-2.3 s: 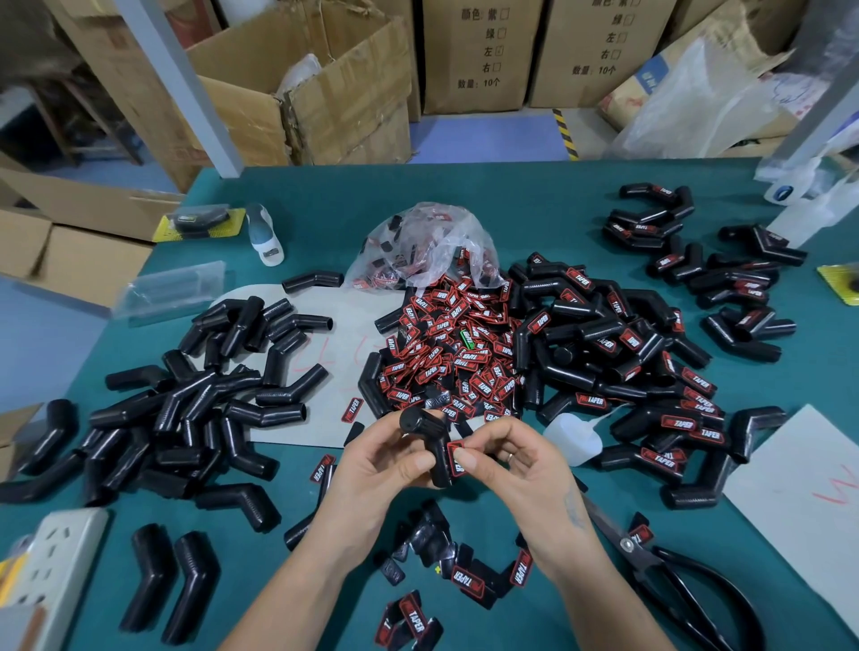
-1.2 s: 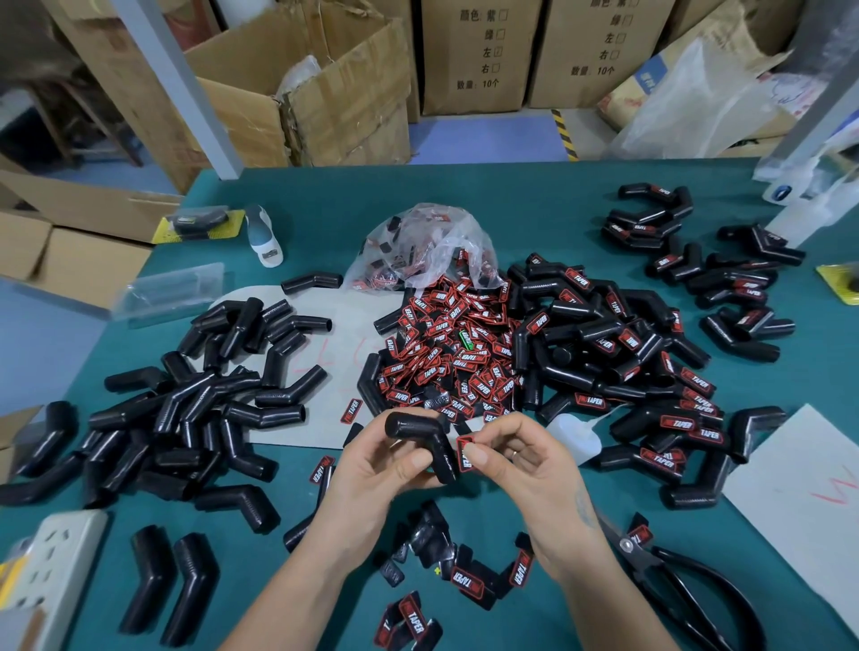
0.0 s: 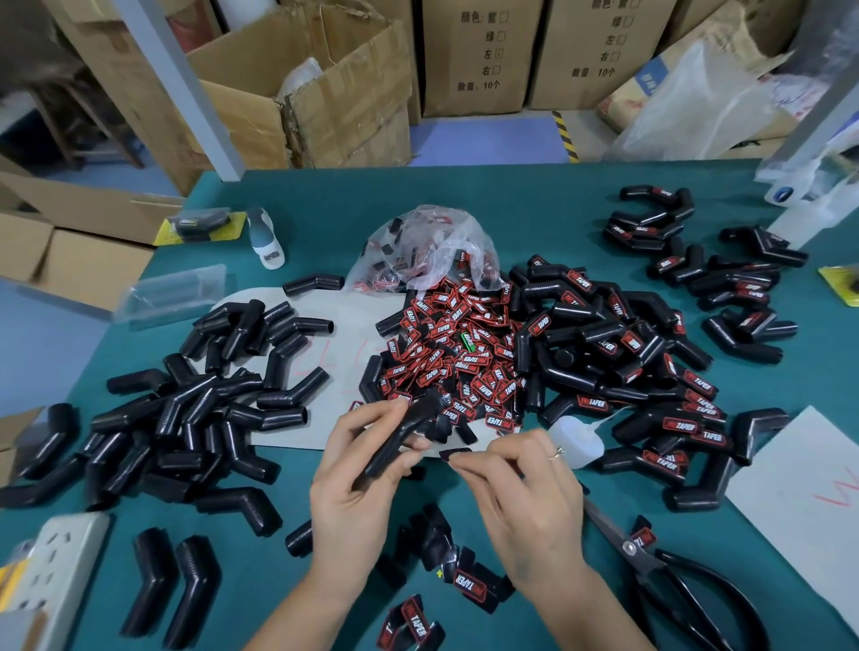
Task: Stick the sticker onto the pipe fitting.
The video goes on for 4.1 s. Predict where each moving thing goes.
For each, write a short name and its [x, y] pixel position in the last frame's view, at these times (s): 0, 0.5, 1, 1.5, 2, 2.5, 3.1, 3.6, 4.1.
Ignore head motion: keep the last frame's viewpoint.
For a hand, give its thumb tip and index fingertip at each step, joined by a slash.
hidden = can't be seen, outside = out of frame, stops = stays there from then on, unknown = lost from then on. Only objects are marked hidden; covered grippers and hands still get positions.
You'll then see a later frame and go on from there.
black elbow pipe fitting: [407, 427] [424, 441] [402, 422] [402, 425] [406, 425] [408, 425] [415, 432] stops
red and black logo sticker: [454, 454] [438, 458] [435, 456] [433, 457] [434, 460] [444, 442] [449, 435] [445, 434] [440, 437]
left hand: [413, 451]/[406, 405] [422, 457]/[430, 416] [412, 441]/[397, 395] [417, 440]/[402, 394] [420, 443]/[405, 394] [408, 436]/[405, 393] [415, 440]/[408, 421] stops
right hand: [464, 450]/[463, 452] [450, 460]/[453, 459] [472, 449]/[467, 445] [479, 452]/[451, 450] [476, 451]/[453, 448] [472, 451]/[463, 437] stops

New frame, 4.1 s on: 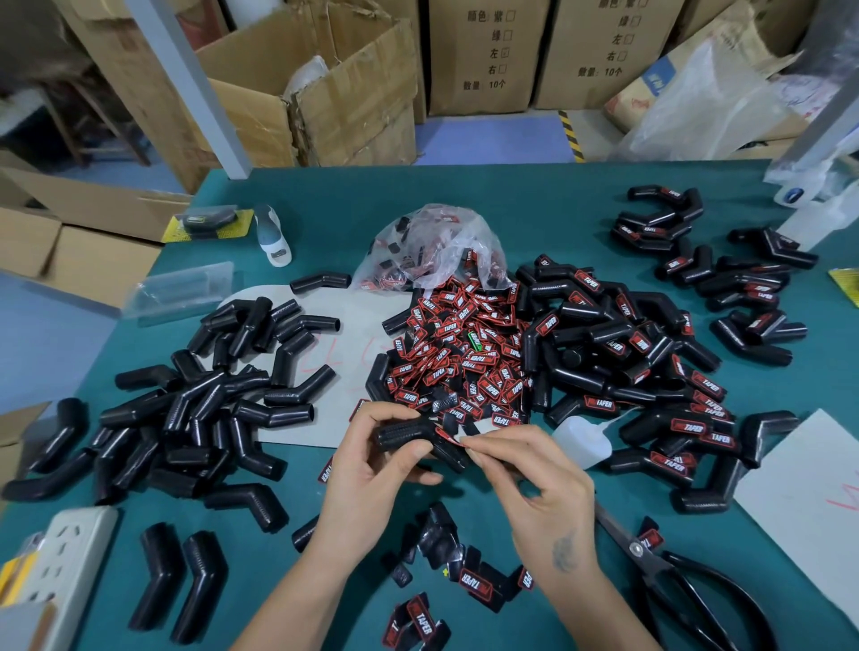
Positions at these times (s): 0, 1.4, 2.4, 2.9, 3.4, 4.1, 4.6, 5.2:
black elbow pipe fitting: [423, 431] [422, 431] [420, 433] [416, 433] [417, 432] [422, 435] [409, 482] [419, 498]
red and black logo sticker: [447, 435] [446, 435] [445, 441] [444, 447] [466, 436] [458, 443] [449, 448] [444, 454]
left hand: [423, 441]/[416, 420] [425, 439]/[416, 418] [421, 442]/[416, 419] [422, 442]/[409, 419] [417, 440]/[412, 411] [420, 443]/[417, 424] [412, 436]/[431, 422] [432, 454]/[447, 445]
right hand: [479, 449]/[469, 436] [483, 448]/[471, 434] [480, 450]/[465, 436] [480, 451]/[466, 439] [493, 447]/[484, 434] [495, 448]/[487, 438] [489, 452]/[477, 440] [483, 455]/[468, 442]

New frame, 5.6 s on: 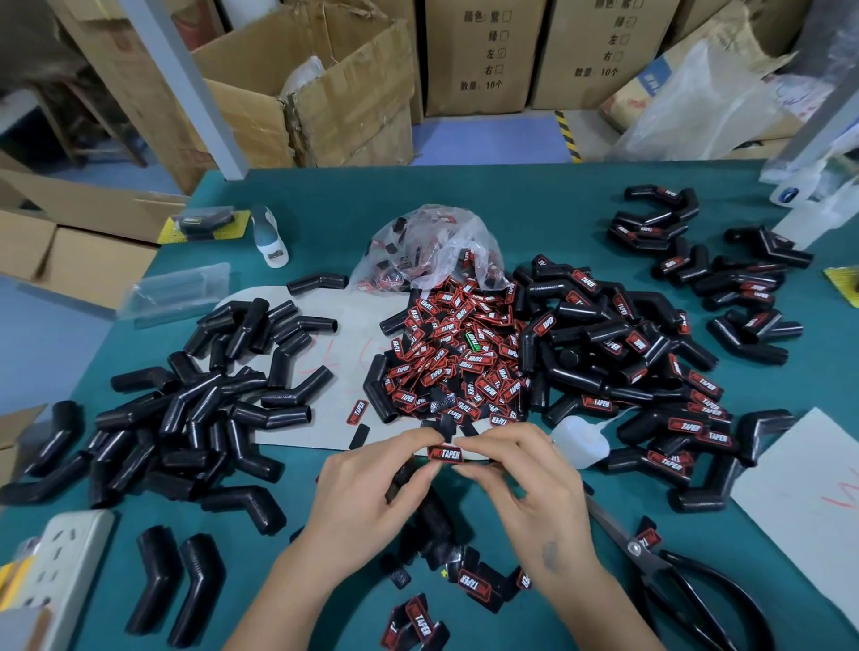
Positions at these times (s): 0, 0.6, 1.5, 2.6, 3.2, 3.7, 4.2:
black elbow pipe fitting: [421, 499] [426, 497] [422, 440] [424, 452] [421, 453] [419, 443] [428, 452]
red and black logo sticker: [446, 454] [450, 453] [466, 444] [459, 447] [455, 449] [459, 439] [459, 453]
left hand: [435, 459]/[442, 437] [438, 456]/[439, 423] [427, 446]/[435, 412] [443, 456]/[449, 421] [438, 452]/[445, 425] [428, 445]/[435, 415] [443, 461]/[451, 414]
right hand: [466, 457]/[461, 437] [461, 458]/[462, 441] [478, 451]/[480, 433] [471, 455]/[471, 437] [467, 457]/[470, 441] [486, 453]/[481, 434] [482, 454]/[478, 451]

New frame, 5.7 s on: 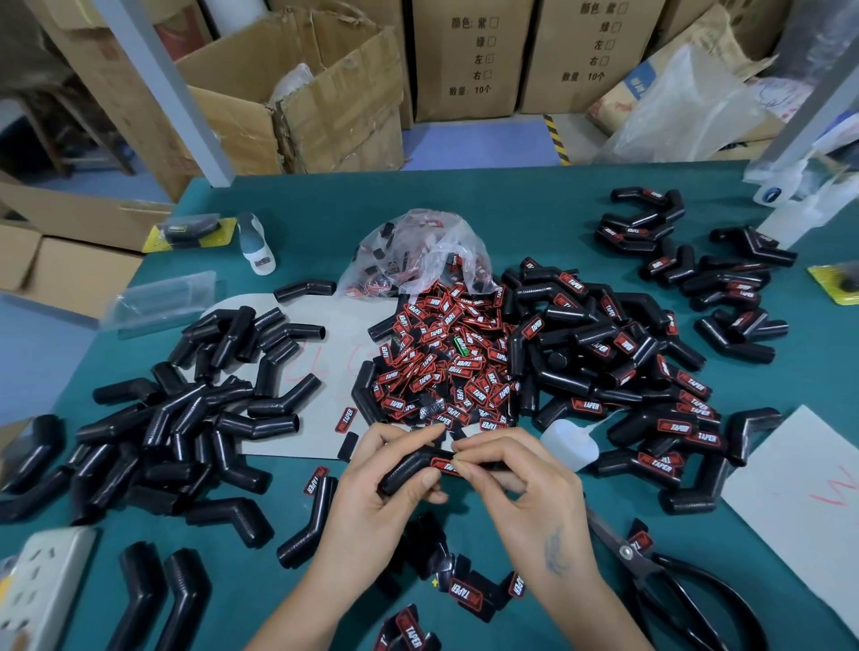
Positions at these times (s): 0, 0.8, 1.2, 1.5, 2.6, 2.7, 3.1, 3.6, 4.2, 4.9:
left hand: [432, 472]/[442, 427] [434, 472]/[445, 429] [431, 471]/[440, 427] [430, 470]/[439, 426] [427, 465]/[428, 422] [427, 466]/[428, 423] [431, 472]/[437, 428] [432, 473]/[405, 429] [434, 472]/[425, 457] [435, 471]/[445, 456]
right hand: [462, 465]/[459, 465] [464, 466]/[461, 468] [464, 464]/[459, 456] [467, 459]/[458, 446] [449, 469]/[463, 418] [451, 467]/[465, 415] [445, 466]/[470, 402] [444, 469]/[467, 404] [442, 468]/[465, 403] [462, 462]/[475, 398]

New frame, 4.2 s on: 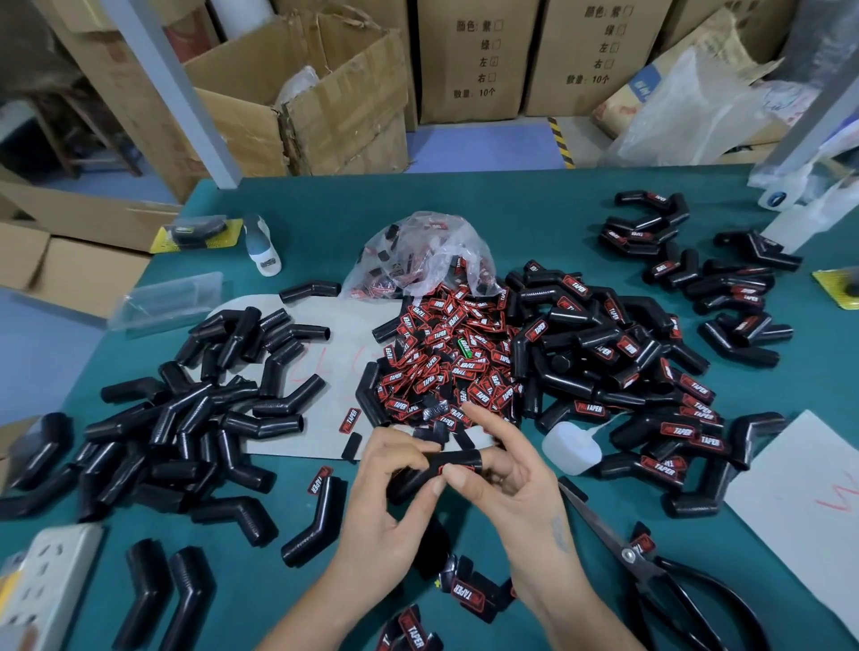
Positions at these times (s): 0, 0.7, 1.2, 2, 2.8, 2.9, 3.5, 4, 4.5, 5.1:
black elbow pipe fitting: [427, 466] [427, 474] [424, 469] [422, 472] [417, 471] [417, 471] [414, 468] [415, 463] stops
left hand: [438, 473]/[429, 457] [438, 472]/[448, 457] [436, 467]/[443, 456] [439, 470]/[445, 458] [433, 467]/[439, 457] [433, 466]/[441, 455] [430, 460]/[437, 448] [430, 465]/[425, 437] [429, 469]/[427, 437] [423, 464]/[418, 431]
right hand: [446, 469]/[468, 404] [466, 463]/[478, 399] [471, 454]/[474, 398] [463, 459]/[461, 448] [459, 460]/[457, 438] [461, 460]/[464, 427] [461, 458]/[453, 444] [443, 472]/[455, 420] [442, 472]/[458, 418] [459, 461]/[459, 408]

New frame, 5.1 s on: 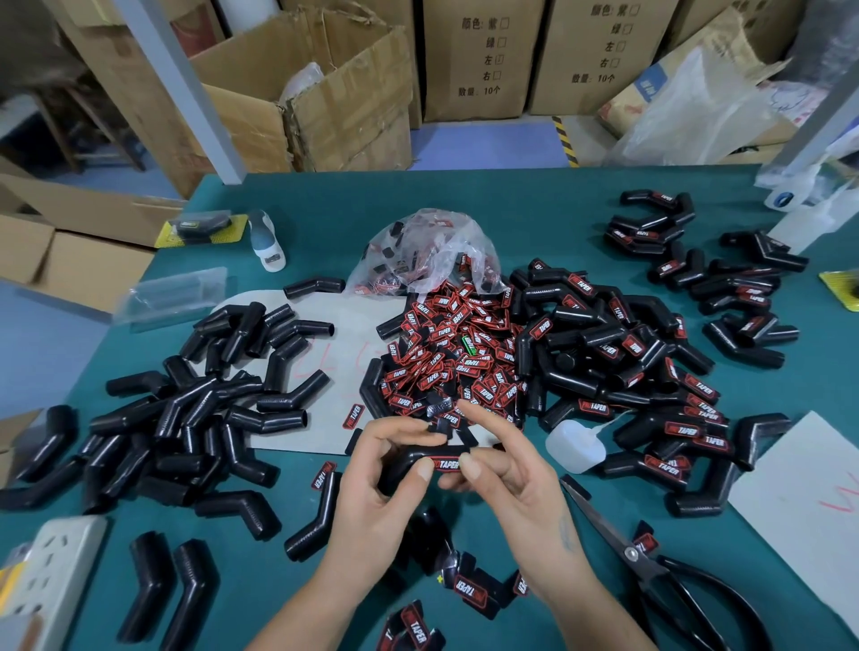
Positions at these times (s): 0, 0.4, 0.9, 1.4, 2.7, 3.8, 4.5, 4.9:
red and black logo sticker: [447, 464] [443, 463] [443, 465] [448, 465] [427, 470] [427, 473] [427, 470] [439, 468]
left hand: [426, 460]/[422, 427] [423, 457]/[419, 427] [422, 458]/[421, 425] [419, 469]/[428, 424] [438, 470]/[437, 429] [439, 475]/[437, 431] [437, 479]/[434, 429] [432, 477]/[438, 426]
right hand: [463, 458]/[464, 405] [462, 458]/[462, 405] [469, 454]/[460, 401] [467, 455]/[463, 405] [454, 476]/[453, 410] [456, 488]/[449, 413] [456, 485]/[450, 413] [457, 464]/[463, 401]

